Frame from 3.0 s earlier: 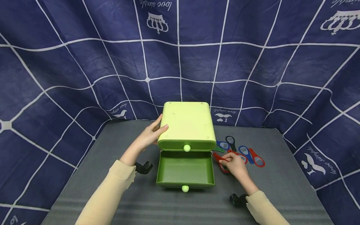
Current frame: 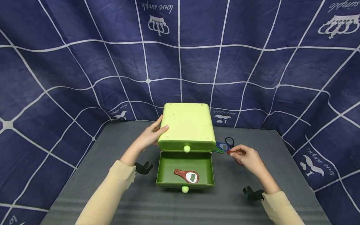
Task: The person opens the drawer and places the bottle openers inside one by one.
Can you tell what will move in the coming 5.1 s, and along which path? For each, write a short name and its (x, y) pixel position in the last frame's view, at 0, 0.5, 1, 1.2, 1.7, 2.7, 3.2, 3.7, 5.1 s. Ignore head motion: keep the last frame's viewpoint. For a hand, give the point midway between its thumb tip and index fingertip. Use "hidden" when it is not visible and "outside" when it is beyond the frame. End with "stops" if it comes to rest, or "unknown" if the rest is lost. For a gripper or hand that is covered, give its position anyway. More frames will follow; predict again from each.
red bottle opener: (235, 157) (235, 157) (237, 158) (237, 158) (237, 159) (236, 164) (221, 165) (199, 168) (193, 170)
right hand: (230, 155) (241, 157) (239, 159) (239, 160) (239, 163) (238, 163) (221, 163) (200, 166) (201, 162)

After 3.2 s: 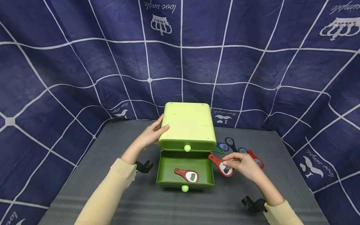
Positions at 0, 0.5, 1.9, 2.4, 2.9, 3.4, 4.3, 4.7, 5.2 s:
red bottle opener: (222, 165) (200, 167) (192, 169) stops
right hand: (222, 163) (200, 165) (202, 161) (226, 151) (250, 154) (260, 160) (260, 164) stops

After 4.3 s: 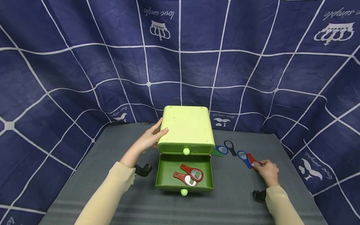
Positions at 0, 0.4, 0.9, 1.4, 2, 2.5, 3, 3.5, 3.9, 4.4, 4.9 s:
red bottle opener: (254, 162) (255, 164) (252, 163) (230, 162) (203, 171) (180, 173) (172, 178) stops
right hand: (259, 166) (259, 168) (257, 166) (232, 163) (204, 170) (181, 172) (173, 179) (180, 176) (193, 170) (220, 158) (243, 156)

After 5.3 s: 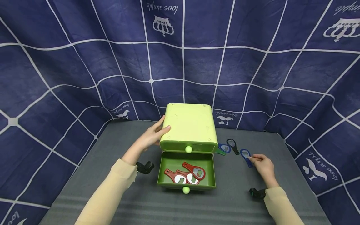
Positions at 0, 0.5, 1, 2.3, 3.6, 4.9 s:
blue bottle opener: (246, 157) (247, 156) (247, 157) (226, 158) (190, 167) (190, 166)
right hand: (253, 159) (252, 162) (251, 163) (226, 167) (191, 173) (181, 193)

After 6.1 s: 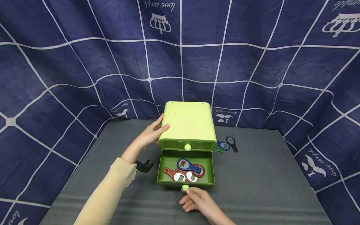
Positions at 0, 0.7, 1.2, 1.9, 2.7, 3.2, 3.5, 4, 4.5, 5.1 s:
green drawer with round knob: (186, 171) (186, 170) (186, 165) (187, 159) (187, 155) stops
right hand: (180, 195) (181, 190) (182, 178) (183, 165) (183, 160) (183, 161) (183, 162) (185, 168) (184, 172) (182, 170)

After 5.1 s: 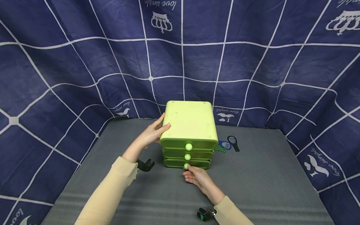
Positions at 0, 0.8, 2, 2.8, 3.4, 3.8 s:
green drawer with round knob: (187, 164) (186, 171) (187, 181) stops
right hand: (183, 169) (182, 182) (181, 205) (221, 177) (241, 151) (240, 147)

